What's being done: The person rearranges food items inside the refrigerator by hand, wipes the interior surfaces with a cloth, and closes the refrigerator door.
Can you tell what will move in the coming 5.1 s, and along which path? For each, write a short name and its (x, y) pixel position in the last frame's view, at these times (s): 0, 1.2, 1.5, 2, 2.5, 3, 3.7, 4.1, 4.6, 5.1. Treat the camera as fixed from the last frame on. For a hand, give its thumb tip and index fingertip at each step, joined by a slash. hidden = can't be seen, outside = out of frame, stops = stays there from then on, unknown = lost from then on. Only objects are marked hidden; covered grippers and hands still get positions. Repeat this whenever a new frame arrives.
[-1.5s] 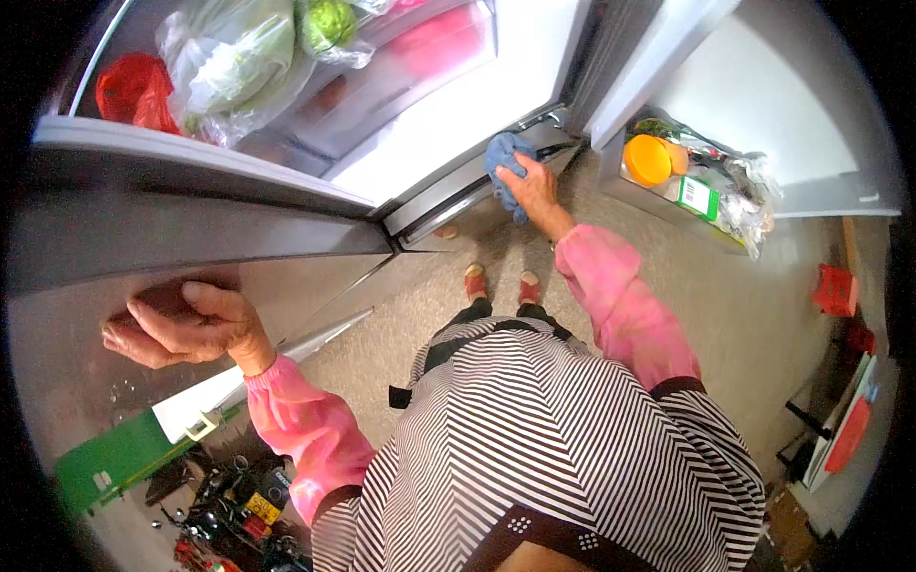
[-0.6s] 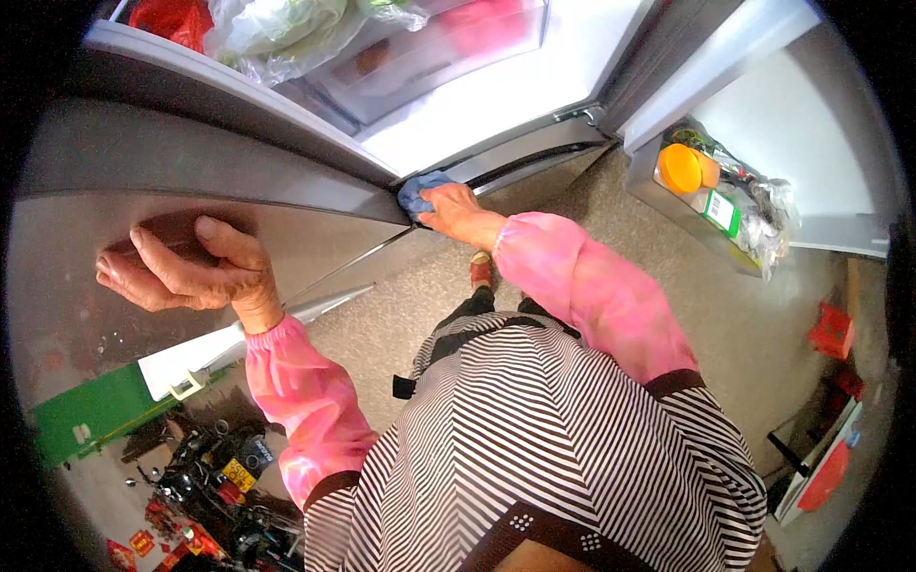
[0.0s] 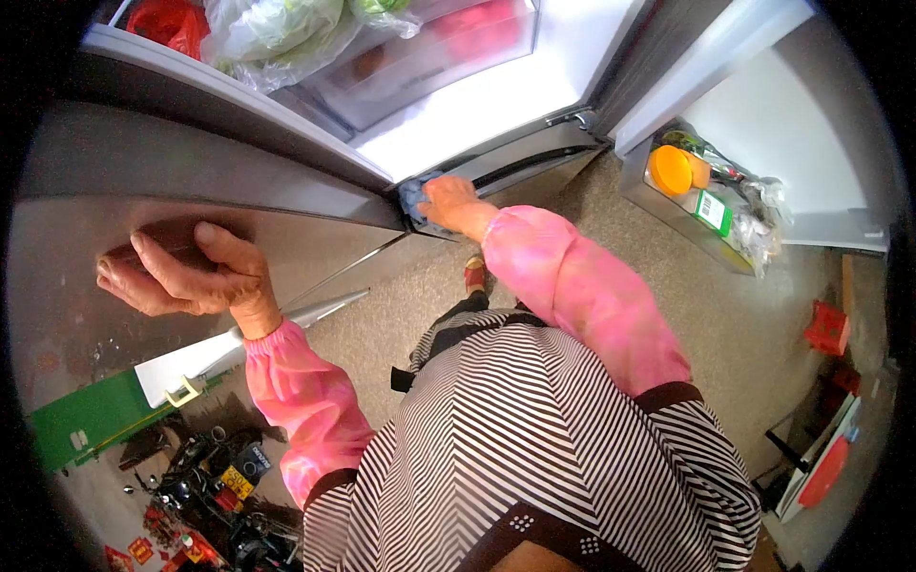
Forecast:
blue cleaning cloth: (419, 200) (523, 166) (524, 166) (522, 165) (430, 195) (416, 196) (551, 155) (564, 149) (481, 230) (525, 93)
left hand: (202, 222)/(137, 230) (440, 367)/(432, 361) (446, 365)/(436, 358) (422, 364)/(411, 357) (400, 371)/(391, 367) (380, 351)/(370, 346) (176, 233)/(96, 273) (190, 208)/(94, 256) (185, 205)/(95, 250) (188, 213)/(92, 260)
right hand: (419, 206)/(431, 198) (521, 163)/(530, 144) (520, 163)/(529, 144) (517, 165)/(526, 144) (426, 209)/(431, 187) (411, 218)/(417, 203) (543, 162)/(560, 147) (565, 149)/(586, 142) (477, 232)/(478, 220) (520, 80)/(535, 76)

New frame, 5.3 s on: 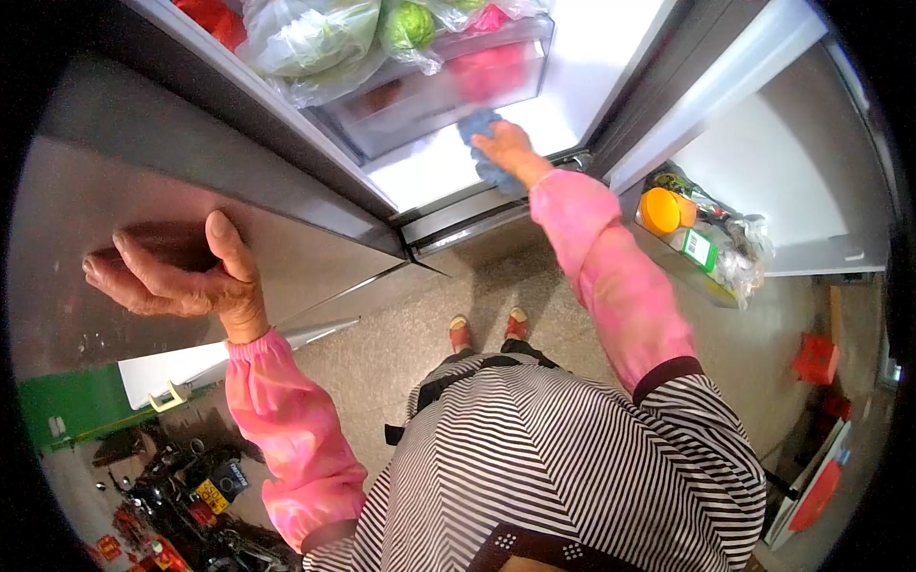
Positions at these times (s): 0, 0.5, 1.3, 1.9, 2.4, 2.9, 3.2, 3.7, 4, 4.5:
blue cleaning cloth: (488, 146) (444, 280) (465, 135) (501, 339) (557, 389) (555, 379) (565, 372) (594, 371) (601, 384) (593, 380)
left hand: (223, 206)/(119, 231) (222, 205)/(121, 225) (220, 211)/(117, 231) (213, 214)/(118, 233) (213, 226)/(123, 235) (200, 231)/(124, 237) (320, 562)/(310, 553) unknown
right hand: (471, 139)/(488, 132) (451, 277)/(455, 265) (461, 151)/(467, 136) (497, 337)/(509, 322) (559, 384)/(573, 384) (561, 376)/(566, 379) (571, 374)/(573, 377) (590, 374)/(601, 372) (600, 386)/(604, 391) (594, 384)/(591, 393)

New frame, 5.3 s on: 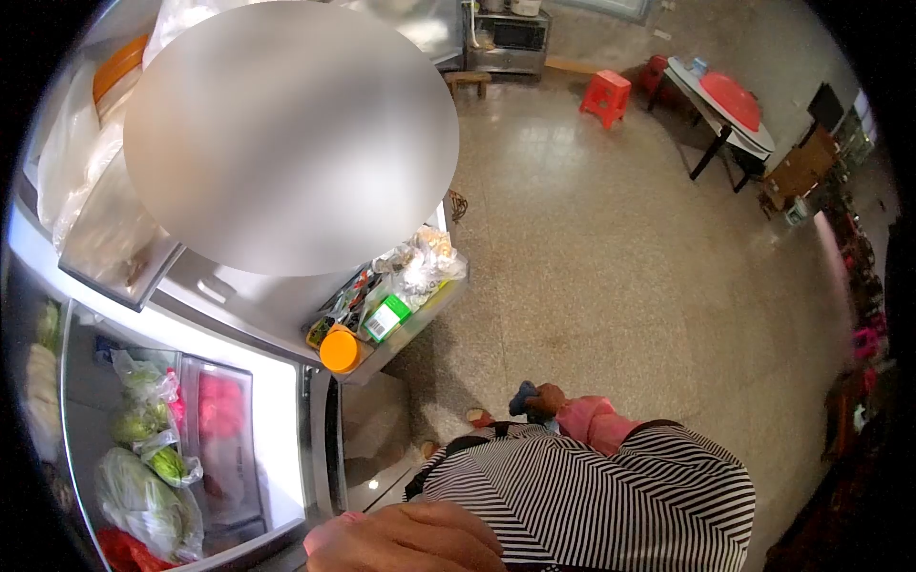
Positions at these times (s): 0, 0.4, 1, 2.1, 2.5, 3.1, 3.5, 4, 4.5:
blue cleaning cloth: (525, 399) (526, 393) (534, 387) (516, 380) (509, 377) (506, 379) (474, 396) (486, 386) (477, 392)
brown steel refrigerator door: (272, 561) (272, 561) (272, 561) (272, 561) hidden outside outside hidden hidden
left hand: outside outside (306, 442)/(329, 438) (356, 556)/(353, 542) (342, 571)/(337, 554) outside/(374, 570) outside outside outside/(478, 567)
right hand: (526, 401)/(536, 399) (529, 395)/(536, 393) (537, 394)/(545, 391) (523, 384)/(531, 383) (514, 389)/(522, 386) (503, 386)/(511, 384) (481, 391)/(488, 388) (484, 394)/(489, 386) (483, 393)/(488, 381)

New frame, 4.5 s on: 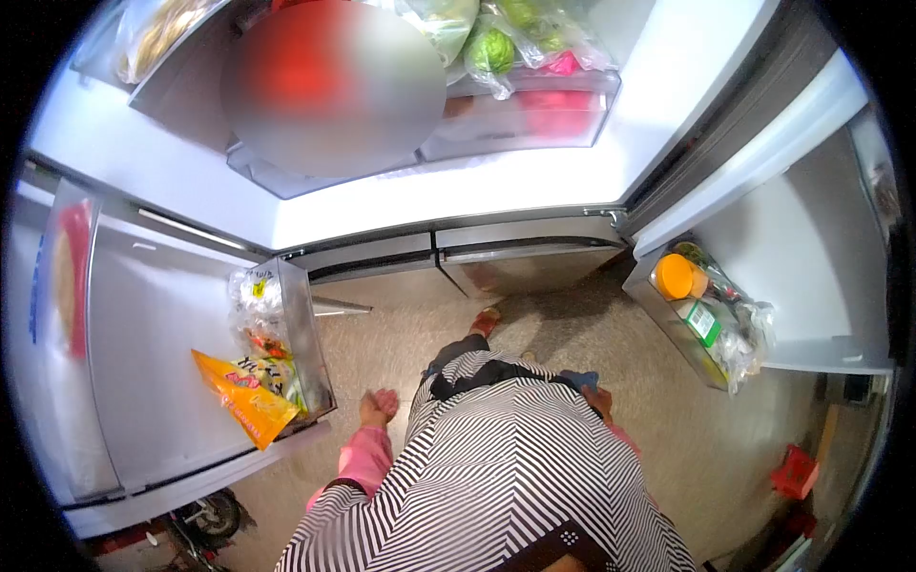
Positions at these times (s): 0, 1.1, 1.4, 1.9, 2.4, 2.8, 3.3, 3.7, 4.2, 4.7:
blue cleaning cloth: (578, 380) (566, 398) (557, 389) (547, 387) (558, 337) (550, 312) (550, 312) (543, 290) (543, 301) (550, 322)
clear plastic fridge drawer: (515, 117) (515, 117) (515, 119) (521, 127) (518, 143) (521, 151) (522, 168) (528, 177) (538, 179) (538, 179)
pink plastic bag: (558, 106) (558, 106) (558, 106) (558, 106) (558, 106) (558, 106) (558, 106) (558, 106) (558, 106) (585, 115)
left hand: (363, 391)/(380, 390) (457, 98)/(468, 94) (463, 93)/(467, 89) (462, 100)/(468, 96) (472, 125)/(480, 119) (475, 140)/(484, 133) (477, 170)/(485, 160) (484, 181)/(499, 175) (544, 136)/(551, 118) (579, 120)/(590, 115)
right hand: (579, 388)/(588, 389) (563, 403)/(563, 410) (557, 398)/(557, 408) (551, 397)/(549, 408) (557, 345)/(566, 343) (552, 320)/(565, 315) (554, 318)/(562, 316) (548, 293)/(553, 291) (550, 304)/(557, 301) (557, 325)/(561, 325)

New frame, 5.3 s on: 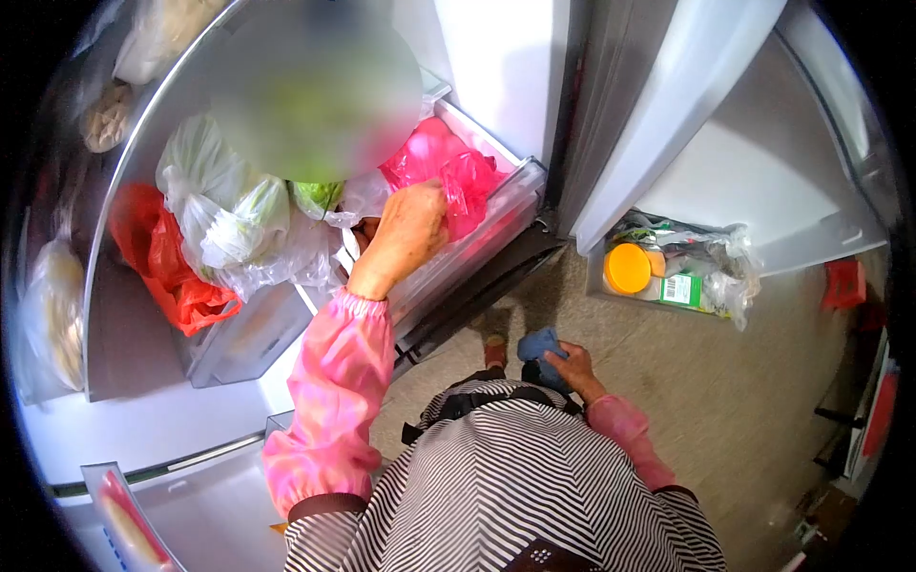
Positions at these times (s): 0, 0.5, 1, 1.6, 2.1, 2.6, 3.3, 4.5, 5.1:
clear plastic fridge drawer: (444, 246) (444, 246) (444, 246) (444, 246) (444, 246) (432, 256) (433, 258) (436, 265) (436, 265)
white plastic bag of eggs: (365, 229) (365, 229) (365, 229) (365, 229) (365, 229) (365, 229) (365, 229) (372, 249) (371, 238)
left hand: (433, 220)/(433, 212) (446, 215)/(431, 216) (395, 123)/(404, 132) (452, 185)/(457, 182) (459, 192)/(453, 205) (506, 216)/(505, 203) (521, 183)/(513, 149) (358, 254)/(356, 256) (376, 269)/(373, 271)
right hand: (544, 355)/(555, 347) (556, 353)/(560, 348) (558, 358)/(563, 355) (558, 358)/(560, 356) (556, 361)/(562, 354) (557, 358)/(563, 351) (560, 361)/(574, 356) (555, 364)/(560, 361) (558, 367)/(562, 366)

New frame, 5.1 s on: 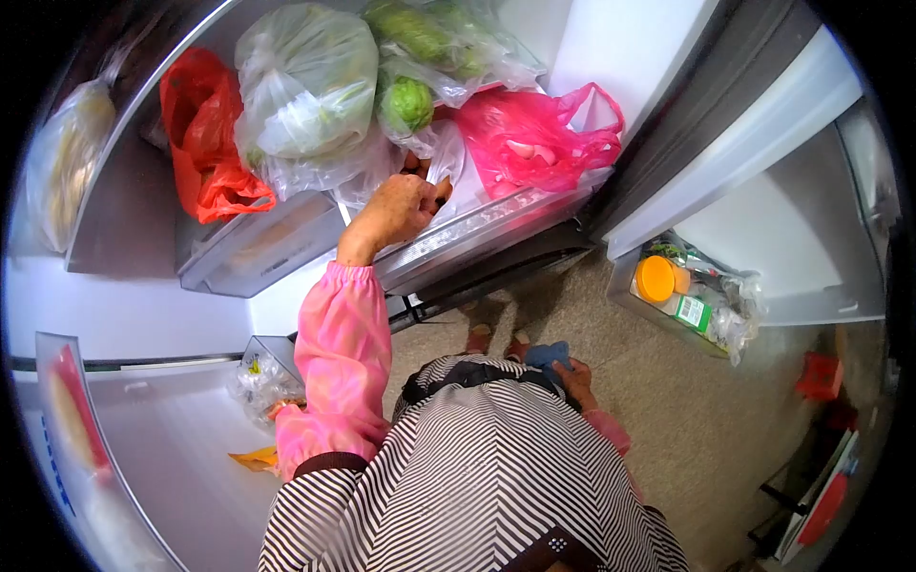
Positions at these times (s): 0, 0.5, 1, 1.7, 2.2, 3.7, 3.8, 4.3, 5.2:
clear plastic fridge drawer: (479, 226) (479, 226) (479, 226) (479, 226) (479, 226) (473, 221) (471, 212) (452, 167) (460, 146)
white plastic bag of eggs: (434, 179) (425, 190) (421, 191) (409, 189) (413, 188) (429, 172) (429, 172) hidden hidden
left hand: (429, 209)/(425, 211) (393, 199)/(405, 177) (372, 217)/(380, 205) (346, 195)/(356, 184) (365, 200)/(377, 187) (509, 210)/(534, 181) (505, 206)/(532, 175) (485, 142)/(499, 119) (478, 113)/(487, 95)

